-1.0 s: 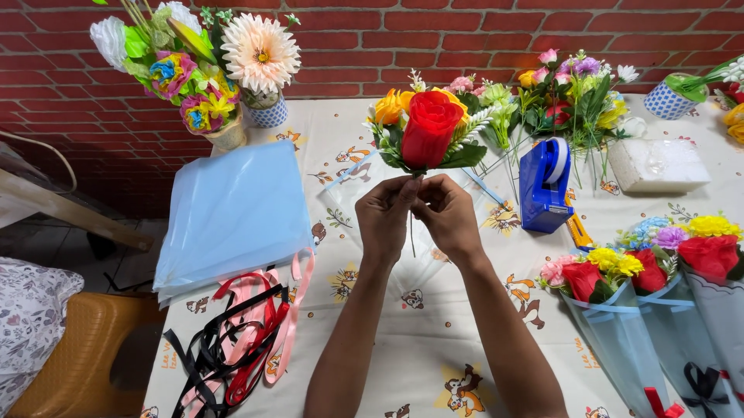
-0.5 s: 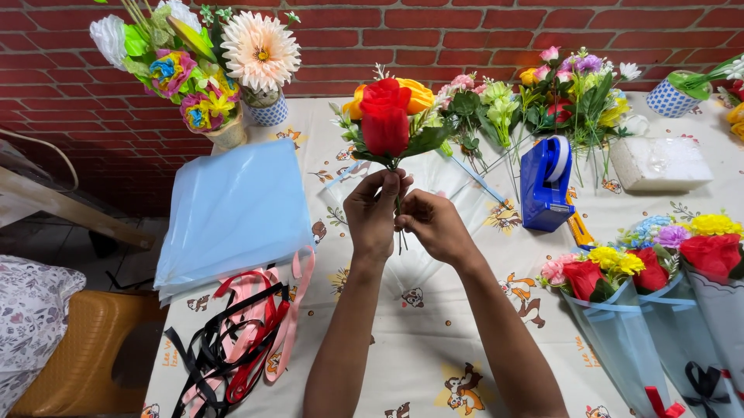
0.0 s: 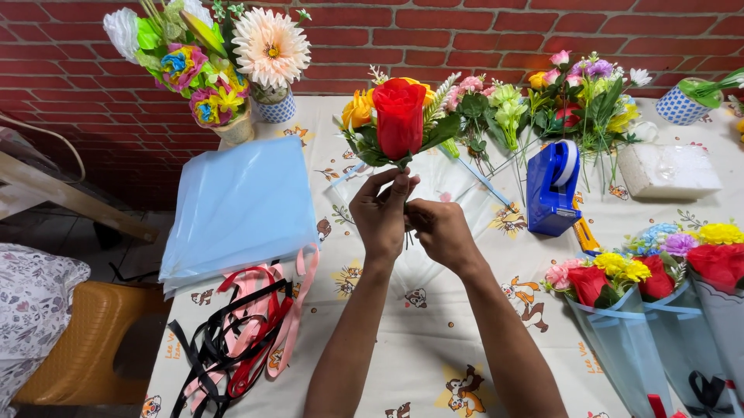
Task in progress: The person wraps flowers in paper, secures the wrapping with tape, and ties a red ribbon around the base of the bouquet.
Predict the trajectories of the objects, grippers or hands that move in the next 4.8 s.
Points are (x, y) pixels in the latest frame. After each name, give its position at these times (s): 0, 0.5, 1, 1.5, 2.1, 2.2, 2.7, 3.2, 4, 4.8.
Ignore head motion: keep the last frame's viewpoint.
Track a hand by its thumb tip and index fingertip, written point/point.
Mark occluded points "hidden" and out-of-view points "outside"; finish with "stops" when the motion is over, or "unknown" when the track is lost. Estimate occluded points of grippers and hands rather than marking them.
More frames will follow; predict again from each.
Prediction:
bouquet of red and yellow roses: (399, 125) (412, 140) (404, 136) (407, 146) (425, 146) (421, 142) (403, 141) (403, 123) (408, 115) (416, 122)
left hand: (406, 172)/(405, 173) (412, 185)/(405, 187) (415, 182)/(412, 179) (409, 184)/(409, 179) (422, 195)/(418, 191) (421, 191)/(418, 190) (411, 186)/(409, 178) (416, 179)/(409, 172) (416, 176)/(414, 172) (416, 178)/(410, 183)
right hand: (414, 229)/(402, 215) (410, 220)/(402, 217) (411, 227)/(404, 224) (408, 229)/(406, 230) (414, 229)/(412, 233) (414, 224)/(413, 229) (402, 224)/(397, 223) (413, 217)/(405, 216) (503, 135)/(505, 138) (560, 128)/(569, 126)

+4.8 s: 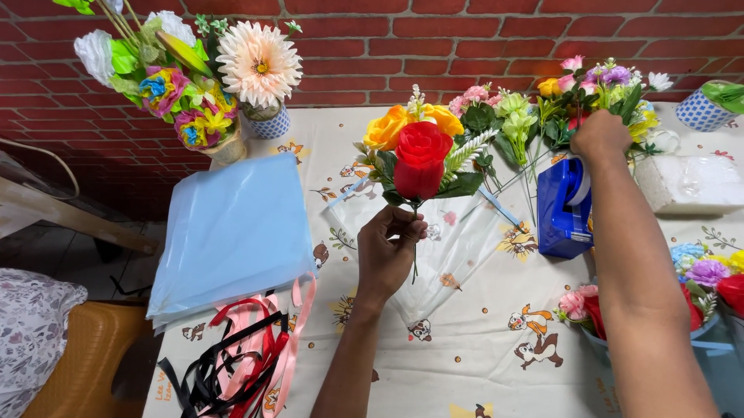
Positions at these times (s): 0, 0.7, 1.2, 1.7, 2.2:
bouquet of red and yellow roses: (421, 160) (410, 173) (443, 196) (427, 197) (429, 194)
pink rosebud sprig: (574, 84) (515, 92) (465, 166) (467, 185) (478, 185)
left hand: (422, 220)/(416, 226) (422, 233)/(418, 234) (419, 241)/(421, 253) (424, 241)/(427, 244) (435, 254)/(430, 250)
right hand: (575, 145)/(586, 143) (481, 171)/(476, 162) (439, 238)/(436, 222) (430, 240)/(433, 228) (431, 251)/(436, 238)

